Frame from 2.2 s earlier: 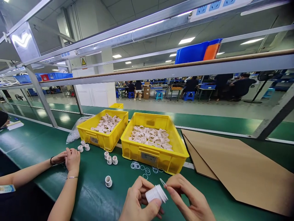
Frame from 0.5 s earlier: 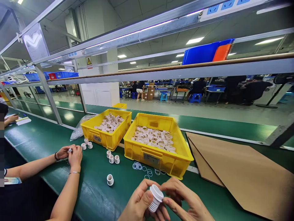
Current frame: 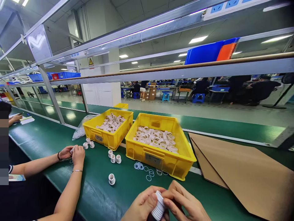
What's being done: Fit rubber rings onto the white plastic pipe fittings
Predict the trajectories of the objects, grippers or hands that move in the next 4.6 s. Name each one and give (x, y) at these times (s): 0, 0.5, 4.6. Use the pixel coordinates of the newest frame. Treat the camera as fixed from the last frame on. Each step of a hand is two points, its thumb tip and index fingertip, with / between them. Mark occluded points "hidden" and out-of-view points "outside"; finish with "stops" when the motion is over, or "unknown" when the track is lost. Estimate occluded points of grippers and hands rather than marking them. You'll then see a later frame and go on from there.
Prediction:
white threaded pipe fitting: (159, 206) (111, 179) hidden
left hand: (154, 192)/(167, 196) (112, 177)/(112, 175) unknown
right hand: (165, 197)/(161, 203) (160, 189)/(156, 184) (175, 143)/(175, 146)

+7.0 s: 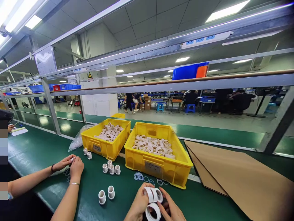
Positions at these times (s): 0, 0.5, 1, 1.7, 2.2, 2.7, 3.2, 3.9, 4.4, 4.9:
white threaded pipe fitting: (111, 192) (111, 192) (111, 192) (111, 192) (111, 192) (127, 209) outside outside (156, 220) (166, 216)
bunch of white plastic ring nuts: (153, 203) (152, 202) (152, 204) (153, 208) outside outside outside outside hidden hidden
white plastic ring nut: hidden hidden hidden (162, 206) (126, 193) (126, 208) outside (153, 220) (156, 218) (165, 216)
left hand: (156, 194)/(153, 189) (155, 193)/(153, 188) (155, 193)/(155, 190) (147, 189)/(149, 193) (78, 153)/(83, 157) unknown
right hand: (158, 200)/(159, 189) (157, 207)/(155, 193) (155, 209)/(155, 204) (154, 210)/(154, 203) (126, 199)/(127, 195) (128, 209)/(129, 211) outside/(147, 217) outside outside/(155, 215) outside

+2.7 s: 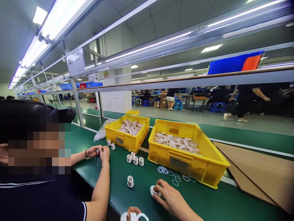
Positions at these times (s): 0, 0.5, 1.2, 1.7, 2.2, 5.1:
white threaded pipe fitting: (155, 192) (182, 212) (182, 214) (186, 207) (198, 205) (198, 205)
white plastic ring nut: (155, 192) (182, 213) (185, 205) (187, 205) (198, 204) (198, 204)
right hand: (156, 193)/(157, 194) (184, 219)/(176, 203) (185, 208)/(191, 211) (186, 209)/(185, 203) (175, 213)/(171, 204) (149, 172)/(150, 172)

